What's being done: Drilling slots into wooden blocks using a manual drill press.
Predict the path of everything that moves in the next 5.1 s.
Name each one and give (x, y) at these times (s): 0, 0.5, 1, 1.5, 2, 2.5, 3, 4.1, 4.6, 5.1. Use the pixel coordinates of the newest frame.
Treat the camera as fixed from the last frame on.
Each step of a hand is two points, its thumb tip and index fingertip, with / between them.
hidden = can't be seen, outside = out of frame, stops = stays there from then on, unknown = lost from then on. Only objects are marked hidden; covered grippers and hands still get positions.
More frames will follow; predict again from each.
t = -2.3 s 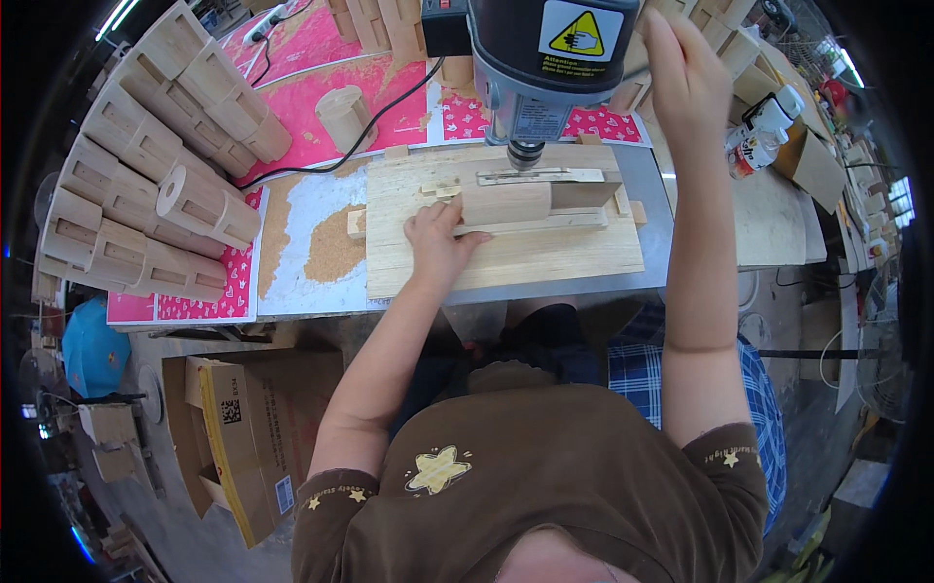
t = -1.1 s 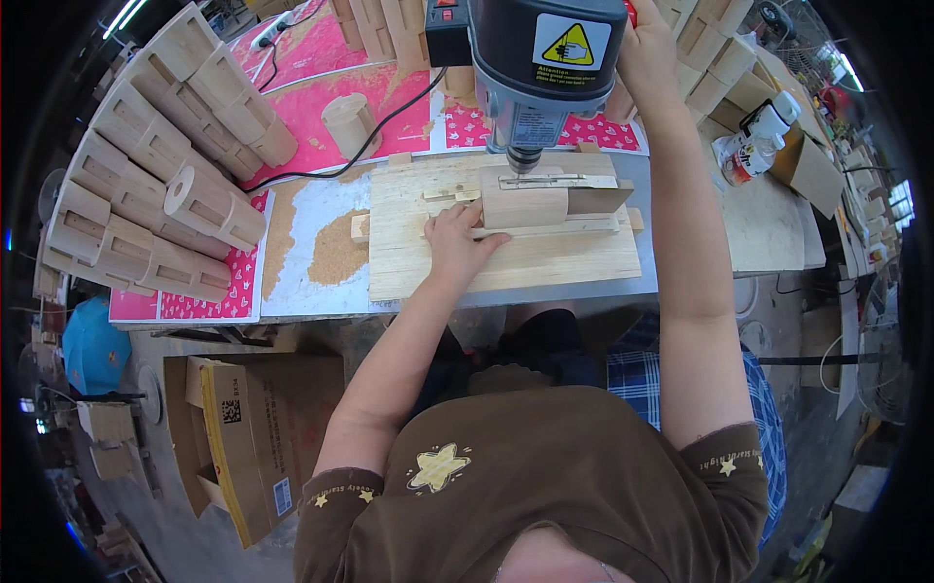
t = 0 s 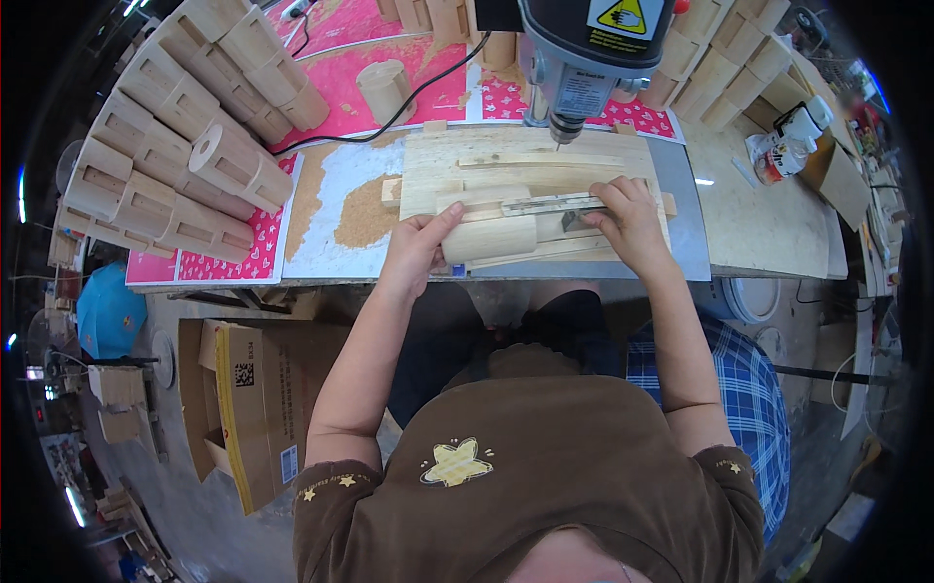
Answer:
slotted oval wooden block: (489, 232) (552, 175) (529, 178) (526, 180) (528, 180) (559, 179) (563, 176) (396, 208) (214, 179) (186, 126)
wooden sliding jig with guide strip: (559, 226) (608, 179) (595, 182) (593, 182) (595, 183) (621, 182) (615, 181) (582, 226) (552, 245) (551, 249)
drill press feed lever with red knob: (680, 6) (680, 6) (680, 6) (671, 125) (677, 121) (692, 61) (644, 146) hidden hidden hidden
left hand: (460, 209)/(460, 230) (530, 232)/(509, 177) (503, 215)/(495, 184) (502, 219)/(492, 176) (503, 220)/(492, 175) (531, 214)/(523, 177) (535, 214)/(524, 175) (382, 229)/(370, 203) (226, 174)/(202, 164) (192, 118)/(179, 112)
right hand: (589, 218)/(592, 192) (608, 182)/(612, 145) (696, 26)/(709, 1) (671, 128)/(666, 129) (671, 111)/(670, 118) (685, 33)/(684, 49) (633, 160)/(628, 152) (629, 230)/(632, 209) (602, 246)/(604, 221) (602, 251)/(605, 227)

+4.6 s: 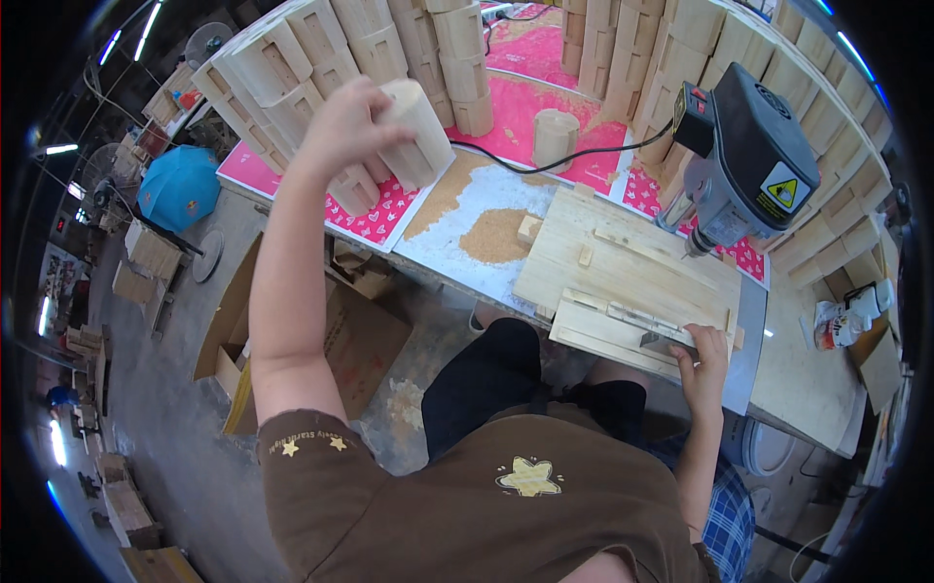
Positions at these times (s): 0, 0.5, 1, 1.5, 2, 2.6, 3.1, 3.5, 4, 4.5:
slotted oval wooden block: (412, 134) (382, 72) stops
slotted oval wooden block: (555, 140) (555, 140) (553, 141) (534, 104) (586, 276) (593, 295) (637, 313) (668, 274) (641, 268) (641, 268)
wooden sliding jig with guide strip: (639, 332) (637, 335) (638, 341) (640, 341) (659, 328) (668, 327) (677, 340) (705, 299) (690, 294) (690, 294)
drill press feed lever with red knob: hidden hidden hidden hidden hidden hidden (809, 176) (809, 176) (809, 176) (803, 225)
left hand: (411, 136)/(389, 113) (382, 67)/(372, 54) (559, 153)/(532, 128) (545, 97)/(518, 80) (607, 265)/(609, 240) (625, 285)/(621, 271) (604, 228)/(606, 223) (636, 306)/(631, 263) (608, 294)/(613, 255) (607, 294)/(613, 256)
right hand: (677, 350)/(689, 329) (675, 354)/(687, 334) (673, 356)/(686, 336) (670, 355)/(684, 334) (694, 341)/(706, 323) (697, 335)/(710, 317) (680, 339)/(695, 321) (705, 301)/(719, 284) (732, 268)/(750, 253) (806, 202)/(804, 214)

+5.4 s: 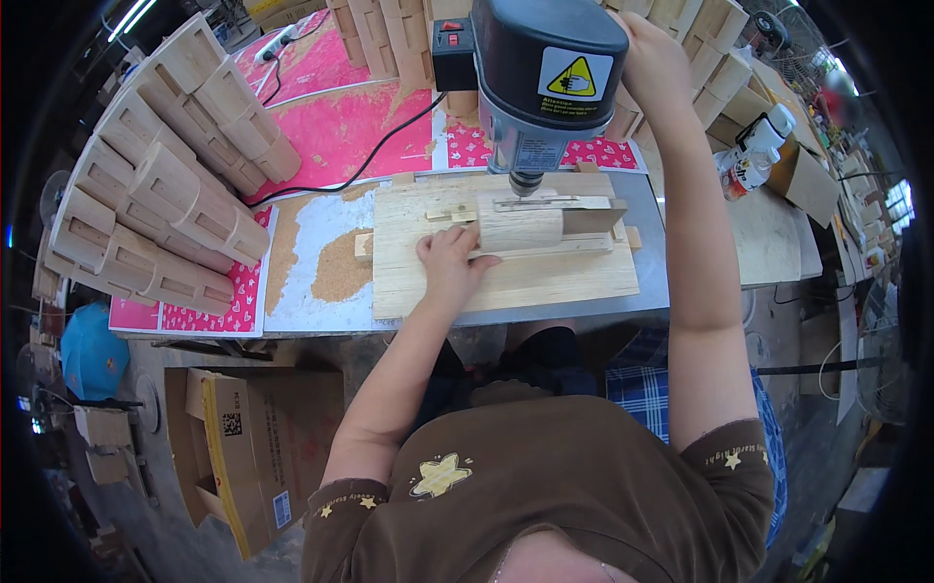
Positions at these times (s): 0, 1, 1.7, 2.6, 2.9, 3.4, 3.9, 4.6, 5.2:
slotted oval wooden block: (521, 223) (527, 222) (523, 223) (492, 250) (519, 235) (494, 224) (491, 226) (488, 227) (519, 224)
wooden sliding jig with guide strip: (582, 222) (586, 221) (580, 230) (550, 253) (574, 238) (551, 223) (555, 223) (552, 223) (576, 220)
drill press feed lever with red knob: (620, 26) (634, 151) (630, 44) (630, 44) (630, 44) (630, 44) (633, 92) (635, 145) (608, 180)
left hand: (492, 261)/(480, 228) (501, 262)/(489, 223) (497, 255)/(485, 231) (463, 230)/(458, 253) (498, 272)/(474, 236) (476, 266)/(455, 222) (474, 265)/(455, 224) (475, 266)/(455, 224) (497, 260)/(481, 223)
right hand: (616, 21)/(624, 36) (635, 139)/(629, 144) (584, 227)/(589, 202) (565, 246)/(570, 225) (579, 238)/(582, 211) (565, 203)/(571, 179) (626, 54)/(628, 67) (626, 133)/(627, 143) (601, 192)/(600, 197)

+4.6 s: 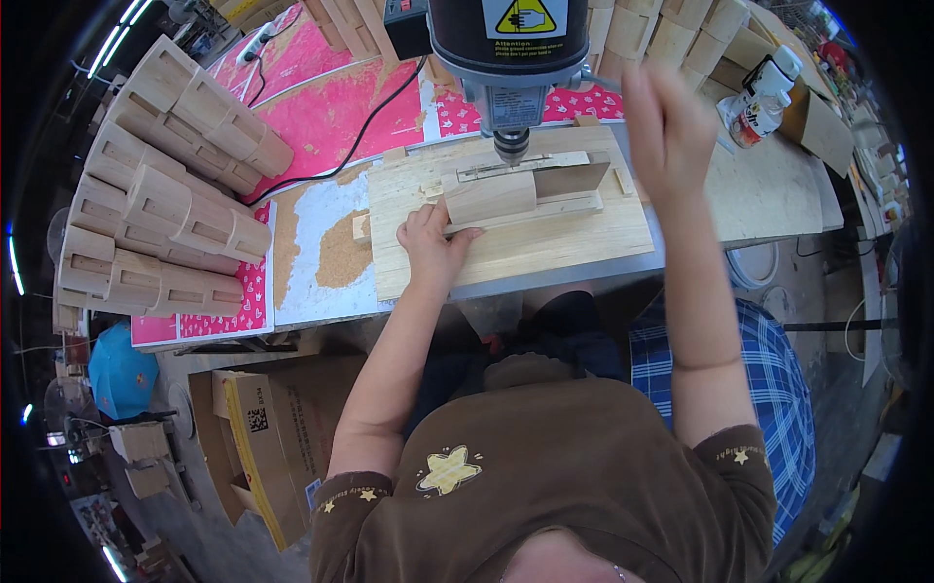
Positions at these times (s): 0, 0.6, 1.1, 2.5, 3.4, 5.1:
slotted oval wooden block: (490, 192) (522, 187) (520, 186) (384, 259) (516, 199) (506, 189)
wooden sliding jig with guide strip: (558, 182) (583, 178) (585, 176) (547, 244) (577, 196) (573, 180)
drill press feed lever with red knob: (630, 87) (606, 129) (639, 42) outside outside (624, 23)
left hand: (480, 234)/(455, 193) (503, 226)/(482, 189) (504, 227)/(480, 186) (336, 262)/(359, 261) (500, 243)/(469, 207) (493, 231)/(471, 189)
right hand: (617, 74)/(621, 86) (599, 143)/(599, 149) (609, 22)/(614, 23) (590, 232)/(599, 206) (587, 196)/(590, 166) outside/(620, 12)

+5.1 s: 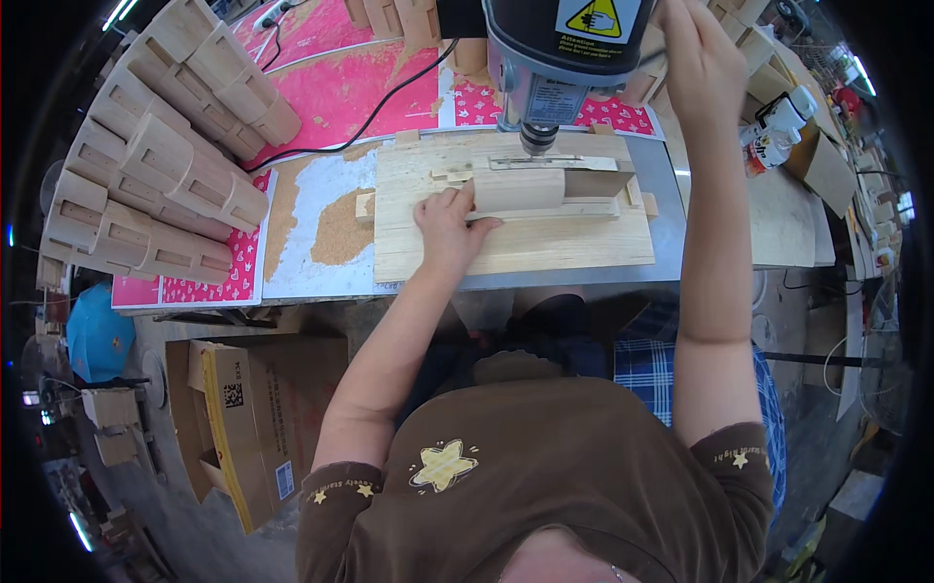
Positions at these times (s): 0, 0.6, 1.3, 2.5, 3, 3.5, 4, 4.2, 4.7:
slotted oval wooden block: (520, 185) (541, 182) (544, 178) (179, 88) (143, 98) (144, 117) stops
wooden sliding jig with guide strip: (587, 185) (606, 184) (608, 183) (569, 242) (569, 240) (563, 243) (567, 256) (560, 237) (570, 254)
drill press feed lever with red knob: (667, 44) (643, 134) outside hidden hidden outside stops
left hand: (500, 225)/(484, 180) (515, 221)/(501, 177) (526, 219)/(507, 177) (117, 147)/(98, 131) (113, 113)/(103, 101) (215, 58)/(210, 43) (309, 67)/(303, 59) (304, 88)/(294, 78) (347, 43)/(327, 28)
right hand: (667, 16)/(668, 34) (641, 153)/(633, 149) outside (617, 239)/(624, 218) (613, 241)/(621, 220) (607, 245)/(621, 225) (600, 253)/(622, 233) (601, 247)/(620, 223) (615, 263)/(630, 240)

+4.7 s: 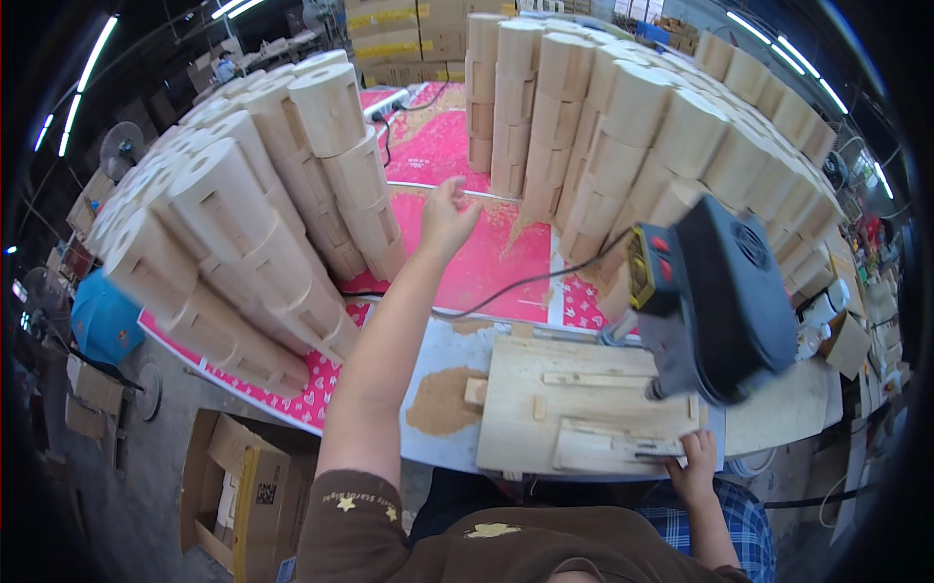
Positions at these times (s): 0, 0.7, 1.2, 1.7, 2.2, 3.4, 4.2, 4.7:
wooden sliding jig with guide strip: (630, 450) (627, 484) (625, 472) (635, 450) (629, 438) (621, 431) (621, 430) (649, 440)
stack of slotted wooden blocks: (482, 124) (482, 111) (468, 125) (471, 165) (468, 208) (493, 283) stops
slotted oval wooden block: (483, 36) (484, 43) (470, 42) (469, 84) (469, 110) (481, 110) (586, 506) (639, 477)
left hand: (477, 204)/(459, 177) (495, 145)/(471, 120) (480, 156)/(454, 134) (488, 208)/(455, 179) (489, 264)/(447, 229) (500, 143)/(426, 118) (541, 431)/(531, 408) (591, 402)/(580, 385)
right hand: (664, 459)/(681, 444) (679, 483)/(686, 477) (670, 465)/(677, 448) (672, 468)/(686, 452) (664, 454)/(683, 444) (648, 443)/(668, 431) (653, 431)/(668, 413) (651, 442)/(664, 421)

